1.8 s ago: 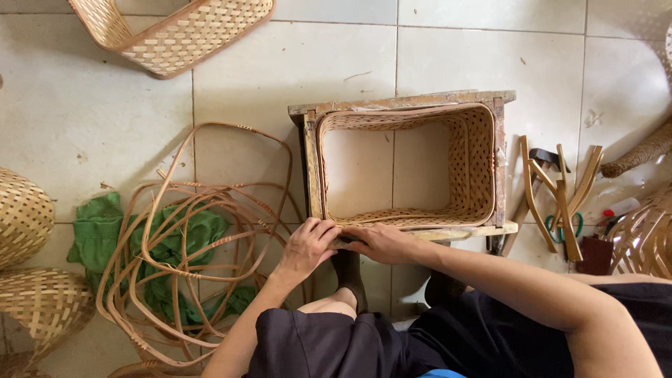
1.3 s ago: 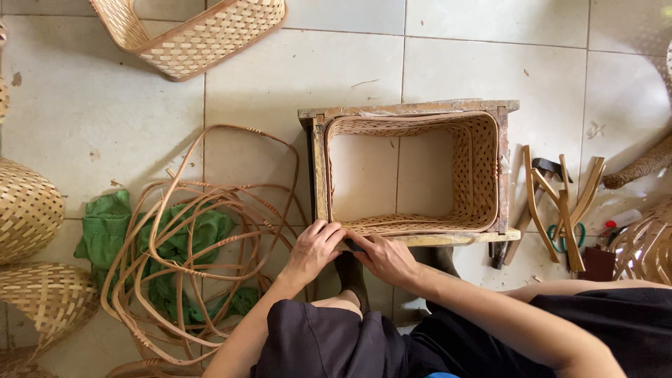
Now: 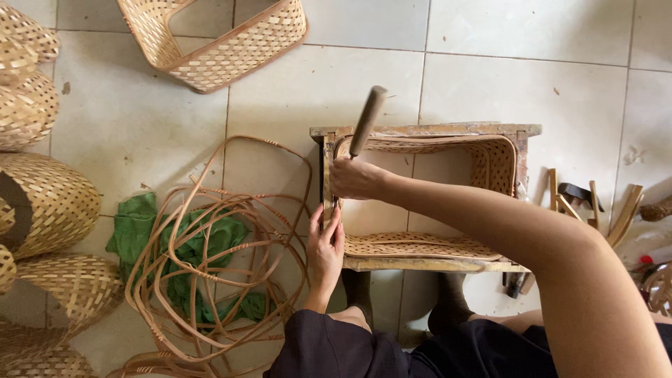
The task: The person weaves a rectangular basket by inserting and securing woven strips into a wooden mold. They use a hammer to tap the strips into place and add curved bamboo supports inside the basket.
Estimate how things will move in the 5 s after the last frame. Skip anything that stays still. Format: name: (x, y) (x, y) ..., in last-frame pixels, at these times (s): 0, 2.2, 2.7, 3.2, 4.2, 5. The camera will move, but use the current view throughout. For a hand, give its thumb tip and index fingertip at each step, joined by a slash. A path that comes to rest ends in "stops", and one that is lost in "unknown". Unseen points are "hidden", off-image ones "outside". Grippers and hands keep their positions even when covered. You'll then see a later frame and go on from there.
rectangular wooden mold: (424, 197) (383, 178) (403, 193) (417, 199) stops
rectangular woven basket: (425, 197) (380, 179) (402, 193) (418, 199) stops
knife with long wooden handle: (358, 141) (536, 288) stops
rectangular bamboo rim hoop: hidden outside outside (451, 193) (429, 184) (421, 189)
right hand: (339, 187)/(343, 180) outside (605, 266)/(594, 264) (400, 255)/(384, 240) (381, 252)/(370, 244) (518, 171)/(523, 175)

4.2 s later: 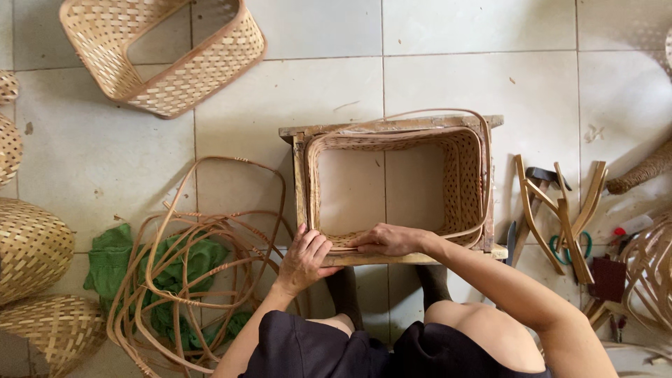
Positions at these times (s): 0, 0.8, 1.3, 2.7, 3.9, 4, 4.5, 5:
rectangular bamboo rim hoop: (399, 181) (392, 187) (389, 191) (381, 193) (385, 192) (386, 190) (387, 197) (387, 199)
left hand: (341, 269)/(329, 243) (343, 273)/(327, 254) (343, 275)/(326, 255) (340, 274)/(322, 257) (346, 267)/(328, 253) (346, 266)/(327, 251) (321, 220)/(312, 216) (308, 170)/(294, 168)
right hand: (359, 252)/(348, 246) (482, 159)/(488, 163) (486, 174)/(486, 173) (464, 251)/(454, 245) (486, 244)/(463, 223) (445, 183)/(433, 166) (402, 161)/(390, 150) (395, 163)/(384, 154)

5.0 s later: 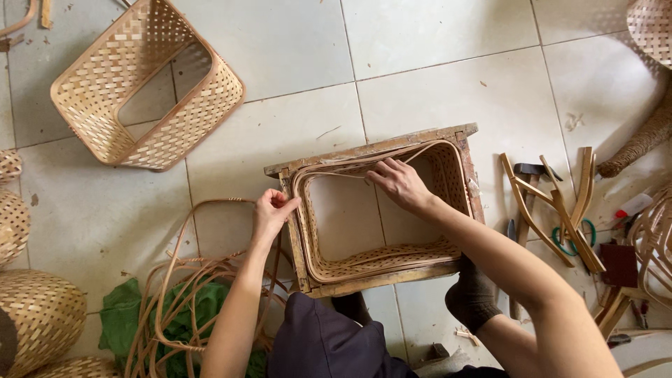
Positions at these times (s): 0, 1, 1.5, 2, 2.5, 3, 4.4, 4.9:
left hand: (299, 198)/(286, 199) (383, 193)/(381, 188) (378, 175)/(378, 174) (379, 170)/(376, 170) (378, 171)/(376, 170) (378, 173)/(378, 169) (337, 258)/(335, 253) (314, 277)/(309, 278)
right hand: (383, 179)/(371, 171) (469, 185)/(466, 180) (468, 185)/(472, 183) (500, 263)/(471, 240) (452, 178)/(454, 148) (458, 158)/(446, 132) (381, 268)/(374, 262) (381, 269)/(375, 263)

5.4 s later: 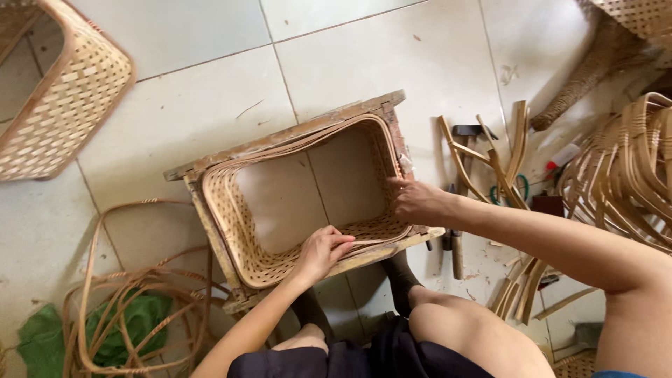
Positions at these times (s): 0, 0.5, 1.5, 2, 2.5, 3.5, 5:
rectangular wooden mold: (307, 202) (307, 202) (307, 202) (304, 196) (267, 151) (290, 169) (294, 166)
rectangular woven basket: (307, 202) (307, 202) (307, 202) (304, 196) (266, 151) (289, 169) (294, 166)
knife with long wooden handle: (457, 244) (457, 244) (457, 244) (457, 244) (457, 244) (447, 225) (373, 259)
rectangular bamboo rim hoop: (307, 202) (319, 194) (315, 194) (305, 196) (265, 151) (289, 166) (296, 163)
left hand: (349, 245)/(348, 239) (235, 177)/(222, 170) (237, 207)/(212, 186) (305, 282)/(283, 257) (309, 243)/(312, 207) (375, 182)/(373, 174) (400, 185)/(396, 173)
right hand: (410, 212)/(410, 214) (358, 202)/(343, 195) (344, 147)/(328, 137) (433, 215)/(421, 212) (448, 216)/(449, 197) (434, 222)/(447, 205) (385, 209)/(390, 214)

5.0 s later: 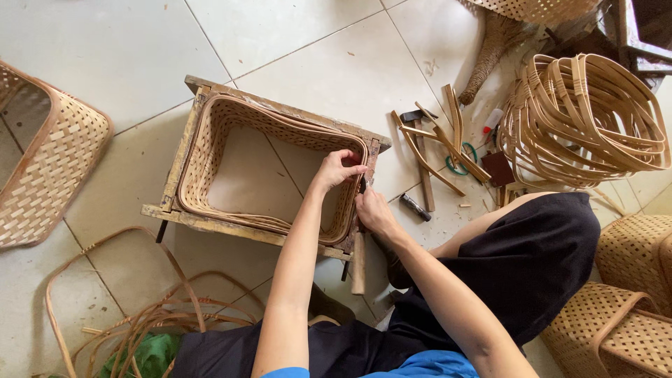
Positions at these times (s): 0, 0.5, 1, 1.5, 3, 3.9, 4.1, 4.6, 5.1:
rectangular wooden mold: (271, 170) (271, 170) (271, 170) (269, 171) (282, 179) stops
rectangular woven basket: (271, 170) (271, 170) (271, 170) (269, 171) (284, 178) stops
knife with long wooden handle: (360, 235) (372, 239) (379, 263) (428, 270) hidden (400, 221) stops
rectangular bamboo rim hoop: (272, 169) (273, 170) (271, 172) (271, 170) (284, 178) stops
curved bamboo support strip: (421, 161) (421, 161) (421, 161) (421, 161) (421, 167) (322, 147) (326, 140) (327, 144) (313, 155)
left hand: (366, 168)/(360, 161) (364, 169)/(360, 162) (363, 172)/(356, 161) (363, 215)/(350, 175) (407, 291)/(420, 243) (360, 168)/(343, 155) (359, 166)/(358, 163) (348, 159)/(350, 159) (331, 159)/(333, 163)
right hand: (359, 191)/(365, 196) (359, 195)/(357, 201) (363, 217)/(362, 225) (412, 220)/(404, 229) (458, 188)/(459, 183) (265, 85)/(271, 92) (273, 83)/(278, 88) (272, 112)/(266, 100) (260, 134)/(254, 126)

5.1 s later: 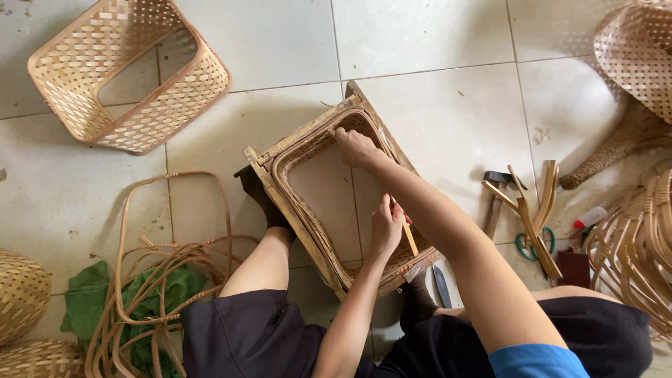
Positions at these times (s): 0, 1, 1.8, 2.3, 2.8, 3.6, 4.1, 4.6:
rectangular wooden mold: (350, 194) (350, 194) (340, 209) (345, 212) (352, 199) stops
rectangular woven basket: (351, 194) (351, 194) (343, 210) (346, 212) (353, 199) stops
rectangular bamboo rim hoop: (351, 194) (351, 194) (343, 210) (346, 212) (353, 199) stops
curved bamboo support strip: (528, 224) (528, 224) (528, 224) (525, 235) (497, 132) (361, 212) (360, 203) (352, 206)
left hand: (400, 198)/(401, 202) (405, 201)/(407, 200) (392, 279)/(390, 271) (388, 280)/(385, 268) (380, 261)/(378, 251) (384, 246)/(384, 240) (381, 233)/(382, 233) (367, 221)/(370, 225)
right hand: (344, 147)/(342, 137) (347, 145)/(346, 140) (526, 212)/(526, 208) (489, 213)/(492, 200) (475, 116)/(480, 118) (305, 151)/(320, 149) (324, 156)/(321, 141) (312, 159)/(308, 150)

